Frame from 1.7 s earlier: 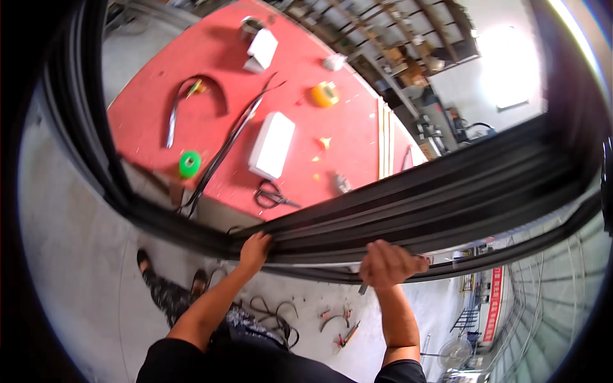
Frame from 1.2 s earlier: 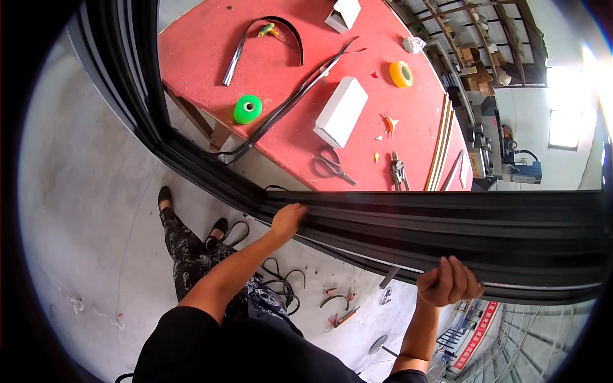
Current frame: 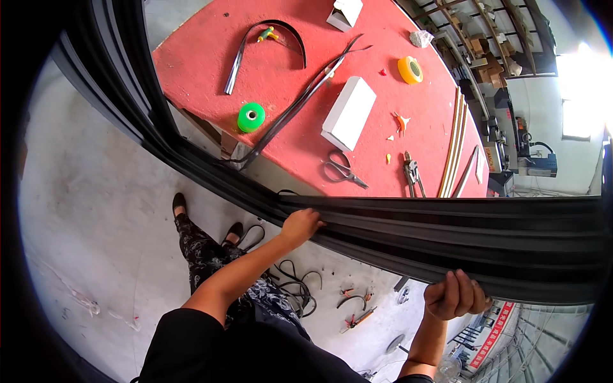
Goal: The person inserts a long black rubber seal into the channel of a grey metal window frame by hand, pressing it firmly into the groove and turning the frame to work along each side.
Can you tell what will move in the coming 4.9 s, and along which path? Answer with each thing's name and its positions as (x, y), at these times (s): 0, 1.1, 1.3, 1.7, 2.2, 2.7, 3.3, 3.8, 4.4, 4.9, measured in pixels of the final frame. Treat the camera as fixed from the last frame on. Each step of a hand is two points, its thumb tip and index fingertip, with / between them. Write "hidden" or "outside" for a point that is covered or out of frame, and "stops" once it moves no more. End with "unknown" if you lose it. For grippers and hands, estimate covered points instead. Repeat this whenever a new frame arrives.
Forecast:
long black rubber seal strip: (274, 124) (242, 113) (217, 99) (161, 161) (133, 121) (93, 93) (90, 15) hidden hidden hidden
left hand: (321, 223)/(312, 220) (207, 156)/(205, 136) (86, 157)/(90, 149) (94, 183)/(89, 163) unknown
right hand: (442, 286)/(450, 274) (319, 101)/(282, 100) (353, 76)/(336, 72) (312, 11)/(271, 16) (77, 147)/(109, 144) unknown

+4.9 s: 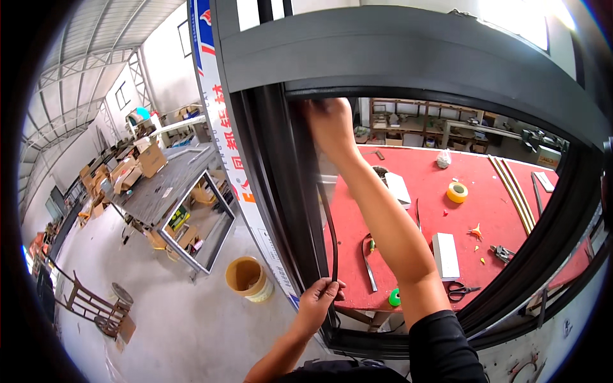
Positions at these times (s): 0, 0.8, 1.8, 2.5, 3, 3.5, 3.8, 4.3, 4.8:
long black rubber seal strip: (335, 259) (326, 275) (336, 271) (307, 224) (335, 270) (347, 282) (342, 280) (347, 279) (362, 287)
left hand: (335, 284)/(342, 287) (322, 290)/(330, 290) (328, 185)/(346, 170) (298, 182)/(297, 181) (299, 202)/(298, 196) (298, 204)/(296, 201) (298, 202)/(298, 194) (296, 194)/(294, 189) (307, 174)/(311, 161)
right hand: (302, 99)/(304, 101) (280, 128)/(290, 141) (287, 175)/(293, 181) (295, 212)/(298, 217) (302, 224)/(304, 231) (305, 222)/(309, 226) (304, 217)/(310, 223) (308, 245)/(314, 249) (311, 256)/(318, 262)

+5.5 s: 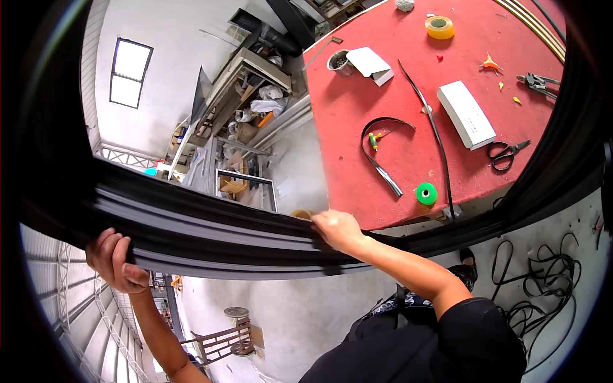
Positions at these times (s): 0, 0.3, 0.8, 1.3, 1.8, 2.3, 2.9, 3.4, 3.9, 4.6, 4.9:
long black rubber seal strip: (330, 226) (338, 229) (347, 230) (341, 228) (336, 229) (330, 227) (319, 225) (309, 226) (296, 223) (338, 222) (332, 223)
left hand: (125, 264)/(122, 238) (121, 267)/(118, 240) (110, 268)/(112, 238) (104, 260)/(107, 230) (106, 258)/(107, 231) (108, 260)/(109, 234) (118, 263)/(119, 238) stops
right hand: (316, 226)/(321, 226) (327, 229)/(329, 227) (342, 229)/(342, 229) (323, 227)/(328, 222) (312, 224)/(320, 222) (302, 221)/(312, 220) (284, 217)/(295, 215) (272, 212)/(281, 211) (252, 207)/(267, 206) (327, 228)/(329, 221) (330, 227)/(331, 220)

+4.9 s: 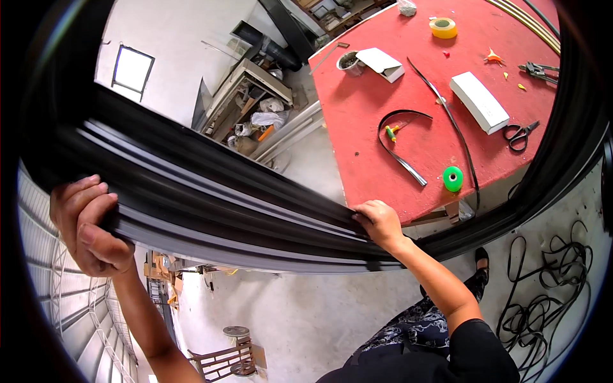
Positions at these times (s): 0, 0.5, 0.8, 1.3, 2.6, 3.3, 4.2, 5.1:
long black rubber seal strip: (359, 214) (366, 213) (373, 221) (365, 223) (360, 216) (378, 225) (373, 231) (375, 231)
left hand: (94, 224)/(103, 196) (96, 210)/(107, 189) (88, 216)/(97, 194) (374, 217)/(366, 211) (363, 222)/(356, 214) (375, 228)/(364, 222) (360, 227)/(352, 223) (364, 227)/(359, 226)
right hand: (357, 217)/(359, 210) (363, 215)/(367, 211) (365, 221)/(369, 218) (466, 267)/(465, 266) (434, 285)/(432, 285) (389, 235)/(386, 233) (389, 237)/(389, 236) (397, 240)/(396, 240)

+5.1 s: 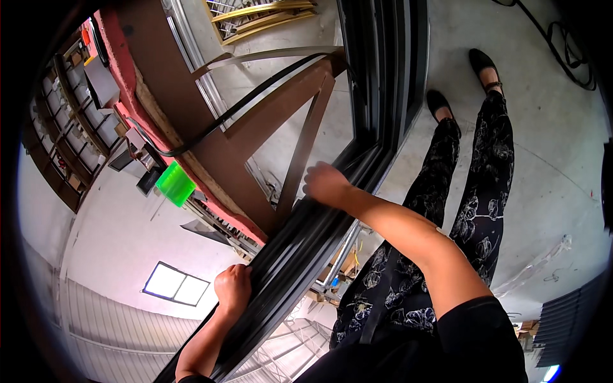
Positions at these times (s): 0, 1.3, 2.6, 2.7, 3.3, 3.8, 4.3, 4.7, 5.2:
long black rubber seal strip: (268, 245) (266, 250) (235, 267) (225, 283) hidden hidden hidden hidden hidden
long black rubber seal strip: (225, 116) (225, 116) (232, 146) (226, 171) (218, 240) (215, 316) (213, 362) (262, 318) (278, 324)
left hand: (248, 269)/(244, 274) (247, 270)/(244, 273) (242, 245)/(239, 251) (213, 242)/(223, 241) (103, 304)/(99, 298) (139, 375)/(131, 371) outside (244, 382)/(242, 378) (298, 323)/(303, 321)
right hand: (314, 193)/(315, 193) (284, 231)/(289, 218) (211, 168)/(219, 162) (196, 211)/(201, 200) (544, 189)/(558, 163) (470, 191)/(451, 133) (234, 372)/(216, 357) (253, 192)/(258, 174) (113, 325)/(108, 322)

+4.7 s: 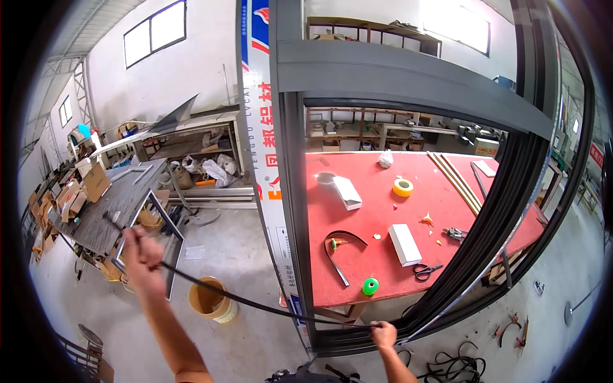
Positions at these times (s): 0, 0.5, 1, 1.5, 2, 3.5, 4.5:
long black rubber seal strip: (263, 307) (313, 340) (371, 291) (344, 275) (318, 268) (320, 254) (317, 255)
left hand: (123, 234)/(139, 238) (199, 313)/(194, 315) (362, 274)/(371, 272) (359, 274)/(365, 275) (323, 267)/(331, 267) (316, 266)/(328, 268) (318, 269)/(329, 267)
right hand: (373, 324)/(375, 324) (402, 266)/(400, 248) (381, 288)/(382, 260) (377, 265)/(374, 241) (318, 239)/(317, 230) (301, 103)/(314, 135) (304, 141)/(317, 141)

